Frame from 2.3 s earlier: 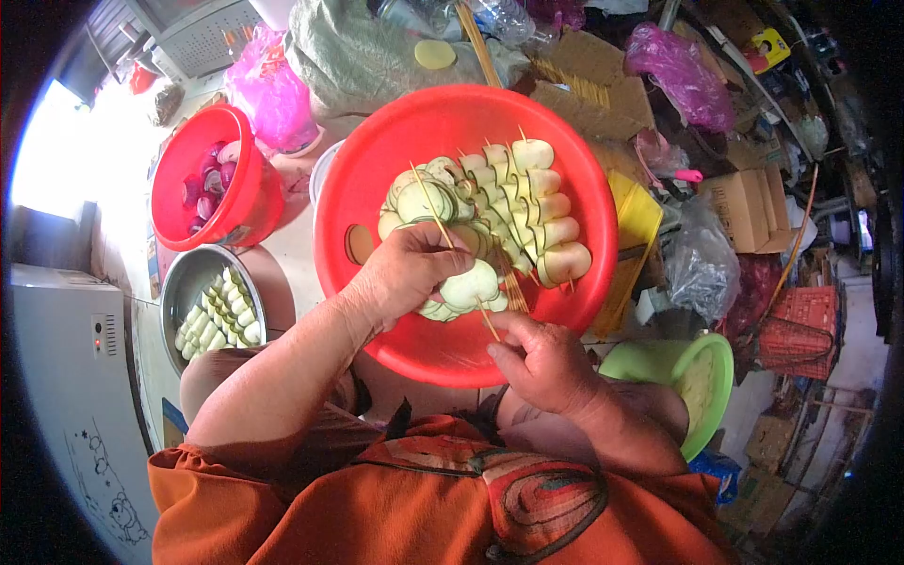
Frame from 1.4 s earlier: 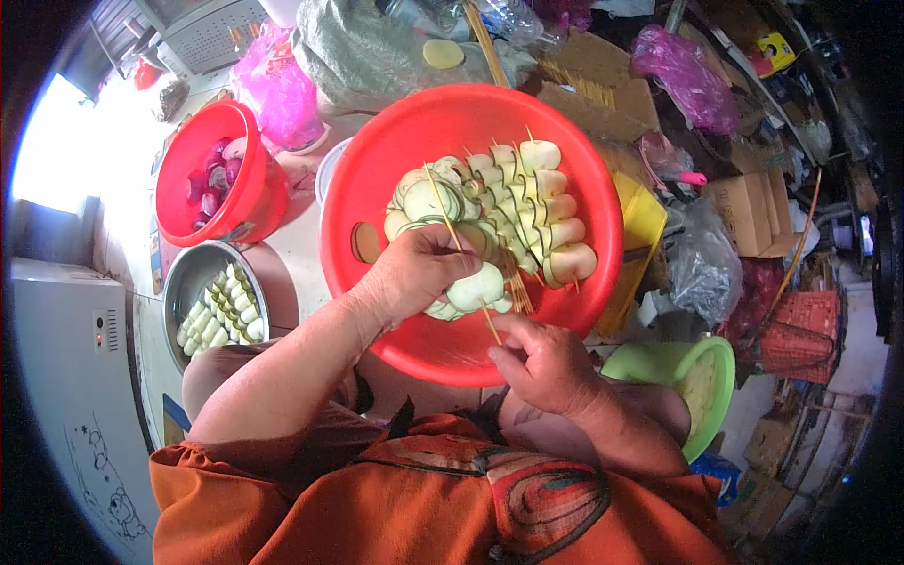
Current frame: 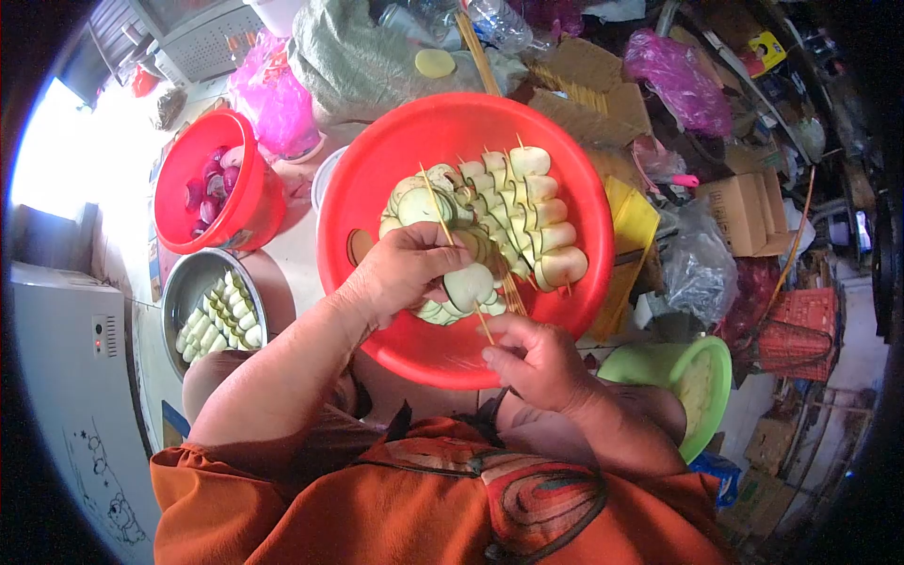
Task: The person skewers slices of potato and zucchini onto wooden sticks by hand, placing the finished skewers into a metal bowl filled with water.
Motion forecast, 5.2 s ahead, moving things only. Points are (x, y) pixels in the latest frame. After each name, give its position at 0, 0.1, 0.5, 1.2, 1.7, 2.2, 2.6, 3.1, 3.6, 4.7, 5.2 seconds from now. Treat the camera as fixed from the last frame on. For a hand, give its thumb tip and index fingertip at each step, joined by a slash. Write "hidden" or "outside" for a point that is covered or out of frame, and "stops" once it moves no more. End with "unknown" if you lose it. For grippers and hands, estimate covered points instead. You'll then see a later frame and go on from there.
wooden skewer: (458, 257) (461, 255) (466, 255) (495, 239) (490, 240) (455, 270) (452, 272) (452, 273) (463, 254) (451, 271) (449, 269)
zucchini slice: (468, 287) (473, 287) (490, 309) (517, 296) (513, 299) (496, 329) (497, 333) (498, 334) (503, 317) (495, 333) (497, 334)
zucchini slice: hidden hidden hidden (430, 252) (430, 254) (384, 184) (366, 165) (389, 186) (479, 281) (470, 299) (469, 300)
zucchini slice: hidden hidden hidden hidden hidden (417, 255) (417, 255) (417, 255) hidden (378, 181) (376, 171)
left hand: (464, 255)/(465, 256) (472, 263)/(471, 259) (485, 302)/(491, 285) (415, 254)/(416, 231) (419, 248)/(422, 225) (370, 168)/(366, 166) (350, 153)/(351, 143) (368, 159)/(380, 159) (475, 256)/(471, 259) (363, 169)/(363, 165) (351, 154)/(359, 146)
right hand: (489, 356)/(486, 333) (491, 350)/(485, 334) (496, 337)/(494, 315) (524, 318)/(518, 304) (519, 319)/(515, 308) (505, 349)/(495, 332) (508, 350)/(495, 335) (507, 351)/(496, 334) (510, 334)/(504, 326) (506, 350)/(494, 338) (505, 350)/(494, 335)

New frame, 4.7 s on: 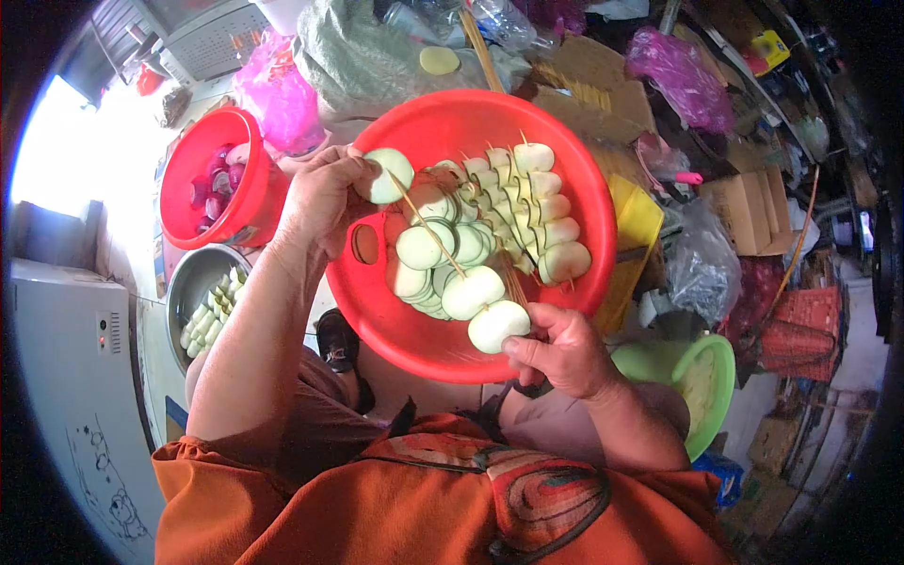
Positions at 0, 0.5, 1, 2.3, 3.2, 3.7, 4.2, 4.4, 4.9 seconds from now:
wooden skewer: (455, 264) (453, 263) (457, 264) (451, 262) (451, 264) (462, 253) (487, 239) (486, 243) (457, 259)
zucchini slice: (499, 326) (500, 327) (501, 328) (499, 329) (500, 327) (503, 316) (518, 303) (517, 305) (502, 323)
zucchini slice: (473, 292) (473, 294) (475, 293) (474, 295) (474, 294) (481, 283) (498, 265) (497, 269) (476, 290)
zucchini slice: (383, 175) (381, 165) (408, 189) (450, 263) (451, 262) (461, 249) (481, 232) (480, 235) (455, 256)
zucchini slice: (418, 247) (418, 247) (418, 247) (381, 168) (395, 180) (438, 214) (463, 198) (461, 202) (430, 223)
zucchini slice: hidden hidden hidden (426, 241) (426, 241) (426, 241) (426, 241) (428, 243) (396, 173)
left hand: (368, 163)/(368, 160) (356, 149)/(364, 142) (395, 162)/(404, 166) (365, 155)/(366, 151) (371, 156)/(380, 157) (424, 186)/(430, 192) (416, 239)/(414, 217) (418, 243)/(419, 222) (377, 166)/(380, 158)
right hand: (509, 343)/(497, 331) (508, 343)/(498, 329) (508, 345)/(498, 330) (510, 346)/(500, 334) (508, 342)/(496, 329) (511, 334)/(503, 321) (526, 319)/(518, 309) (524, 323)/(517, 312) (512, 342)/(502, 328)

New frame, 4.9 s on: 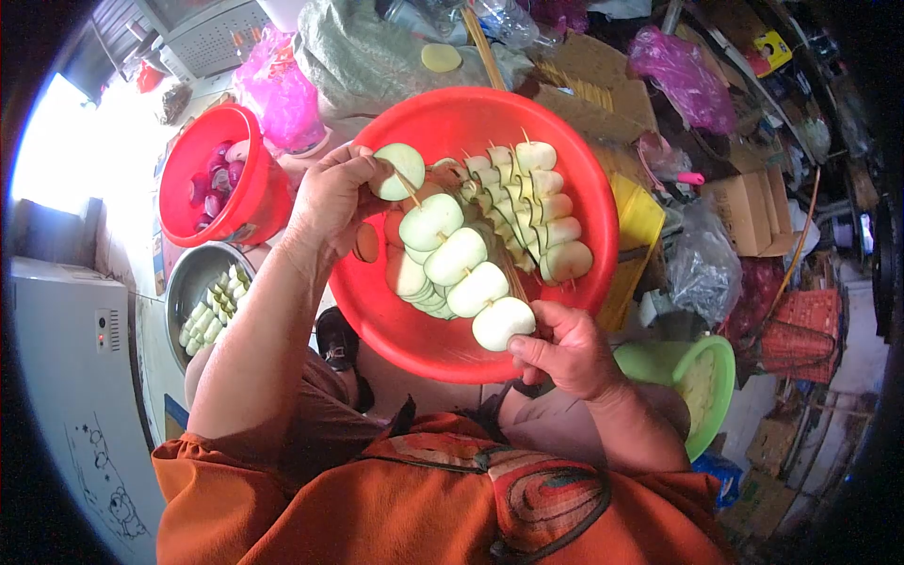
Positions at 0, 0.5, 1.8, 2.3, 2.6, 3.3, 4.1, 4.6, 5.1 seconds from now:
wooden skewer: (458, 258) (449, 261) (455, 260) (456, 260) (460, 260) (477, 243) (501, 227) (498, 229) (459, 260)
zucchini slice: (503, 323) (500, 326) (505, 325) (504, 326) (507, 328) (515, 309) (533, 294) (533, 300) (506, 327)
zucchini slice: (477, 290) (473, 294) (478, 292) (479, 292) (481, 294) (494, 273) (514, 256) (513, 261) (481, 294)
zucchini slice: (456, 256) (449, 261) (455, 260) (456, 260) (459, 260) (476, 238) (499, 221) (496, 225) (459, 260)
zucchini slice: (431, 222) (422, 227) (430, 225) (431, 225) (435, 225) (459, 210) (484, 190) (481, 194) (438, 233)
zucchini slice: (397, 171) (365, 158) (393, 173) (402, 177) (412, 188) (444, 183) (472, 164) (468, 168) (420, 205)
zucchini slice: hidden hidden hidden hidden hidden (427, 243) (430, 245) (427, 213) (399, 167)
left hand: (377, 163)/(381, 156) (352, 151)/(362, 138) (375, 153)/(384, 151) (386, 152)/(392, 154) (401, 163)/(411, 170) (399, 173)/(404, 179) (421, 246)/(415, 229) (420, 218)/(412, 215) (384, 161)/(382, 153)
right hand: (513, 343)/(503, 328) (511, 342)/(505, 333) (513, 344)/(505, 331) (512, 345)/(505, 333) (514, 345)/(508, 333) (523, 327)/(516, 313) (542, 311)/(535, 302) (543, 316)/(536, 306) (518, 343)/(512, 334)

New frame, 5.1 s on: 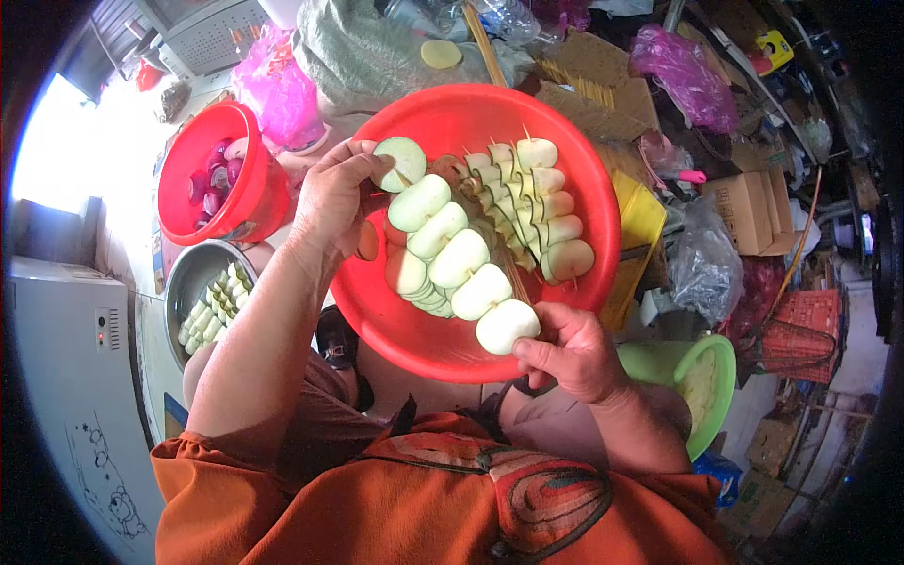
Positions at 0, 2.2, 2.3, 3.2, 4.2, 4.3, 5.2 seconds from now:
wooden skewer: (459, 258) (456, 277) (456, 277) (458, 282) (462, 282) (463, 282) hidden
zucchini slice: (507, 326) (494, 344) (494, 344) (490, 347) (486, 346) (486, 345) hidden
zucchini slice: (482, 292) (474, 311) (474, 311) (473, 316) (472, 316) (472, 316) hidden
zucchini slice: (459, 258) (458, 279) (458, 280) (459, 286) (460, 289) (460, 288) hidden
zucchini slice: (438, 230) (443, 252) (443, 253) (447, 259) (448, 265) (448, 264) hidden
zucchini slice: (420, 202) (431, 226) (431, 227) (437, 234) (440, 240) (440, 239) hidden
zucchini slice: (398, 164) (421, 188) (422, 189) (430, 199) stops
left hand: (383, 158)/(381, 150) (414, 184)/(414, 181) (415, 184)/(415, 181) (423, 204)/(425, 195) (437, 209)/(432, 206) stops
right hand: (519, 342)/(513, 333) (501, 370)/(505, 356) unknown

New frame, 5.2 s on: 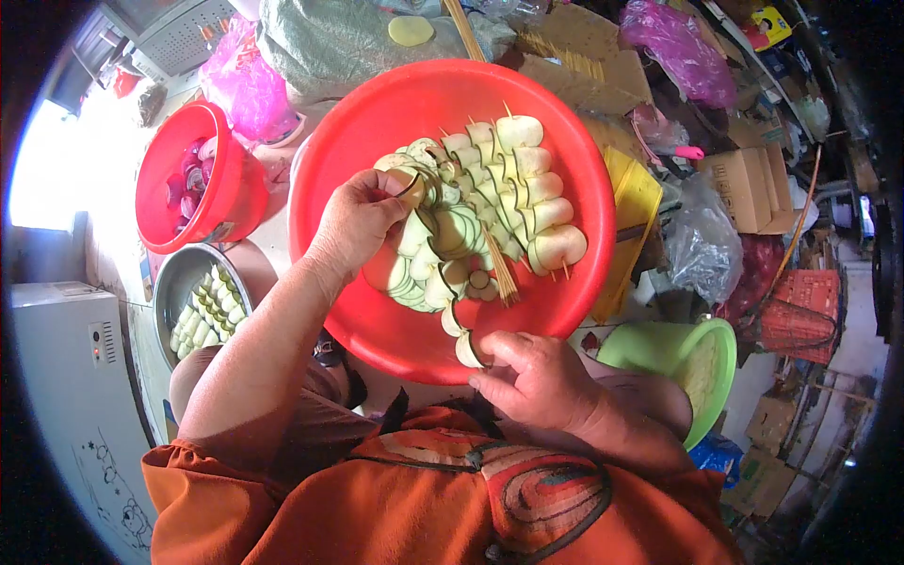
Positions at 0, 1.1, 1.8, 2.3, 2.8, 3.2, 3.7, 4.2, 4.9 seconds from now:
wooden skewer: hidden (441, 278) (430, 278) (420, 283) (409, 294) (484, 233) (549, 192) (554, 202) (554, 202)
zucchini slice: hidden (472, 348) (475, 351) (471, 364) (461, 381) (510, 325) (571, 257) stops
zucchini slice: hidden (454, 317) (451, 318) (443, 329) (431, 345) (492, 282) (560, 221) stops
zucchini slice: hidden (439, 285) (431, 283) (421, 291) (408, 303) (482, 235) (550, 187) stops
zucchini slice: hidden (425, 258) (413, 253) (401, 258) (391, 263) (471, 195) (542, 159) stops
zucchini slice: hidden (413, 230) (397, 225) (382, 226) (371, 229) (461, 159) (534, 135) stops
zucchini slice: (407, 188) (406, 188) (390, 186) (365, 182) (333, 184) (388, 217) (382, 226) (376, 226) (375, 229)
bunch of wooden skewers: hidden hidden hidden hidden hidden hidden (489, 278) (489, 278) (493, 244)
left hand: (412, 197)/(406, 194) (401, 198)/(401, 189) (372, 178)/(380, 174) (354, 166)/(351, 168) (312, 169)/(313, 160) (376, 200)/(374, 190) (371, 217)/(369, 202) (369, 207)/(364, 201) (366, 218)/(365, 206)

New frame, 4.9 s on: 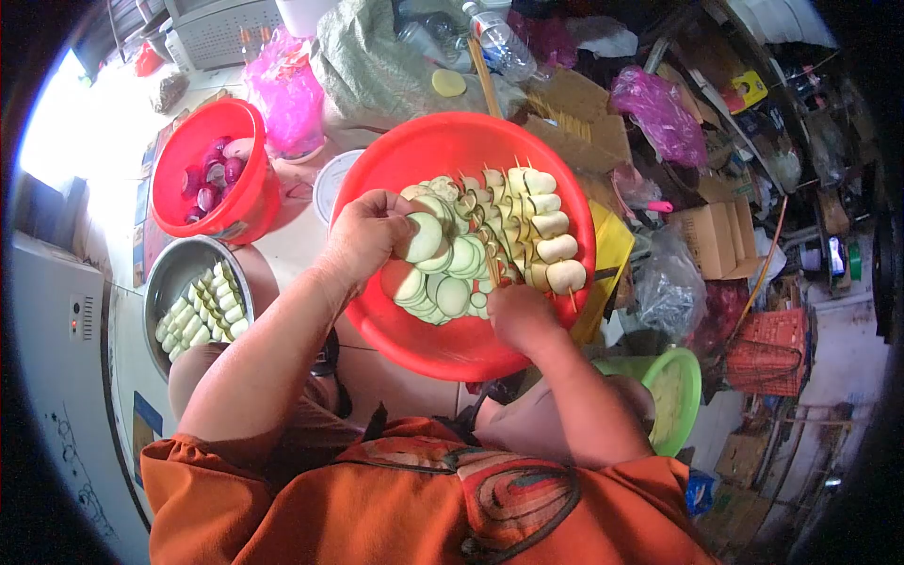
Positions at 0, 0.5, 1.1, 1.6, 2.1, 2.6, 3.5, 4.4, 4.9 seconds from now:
zucchini slice: (418, 236) (444, 274) (494, 293) (463, 257) (425, 217) (449, 240) (464, 242) (506, 309) (501, 320)
zucchini slice: hidden hidden hidden hidden hidden hidden hidden (432, 255) (381, 168)
bunch of wooden skewers: (494, 268) (500, 295) (500, 297) (528, 279) (495, 285) (503, 284) (518, 257) (525, 268) (518, 266)
left hand: (413, 226)/(412, 217) (441, 258)/(446, 250) (491, 276)/(501, 264) (454, 244)/(455, 235) (409, 201)/(413, 200) (435, 215)/(437, 218) (452, 220)/(451, 227) (417, 237)/(415, 232) (369, 159)/(372, 150)
right hand: (494, 316)/(501, 314) (512, 348)/(509, 345) (536, 381)/(531, 365) (534, 325)/(524, 308) (509, 343)/(499, 325) (512, 340)/(517, 336) (510, 315)/(510, 307) (516, 322)/(509, 315) (511, 333)/(502, 322)

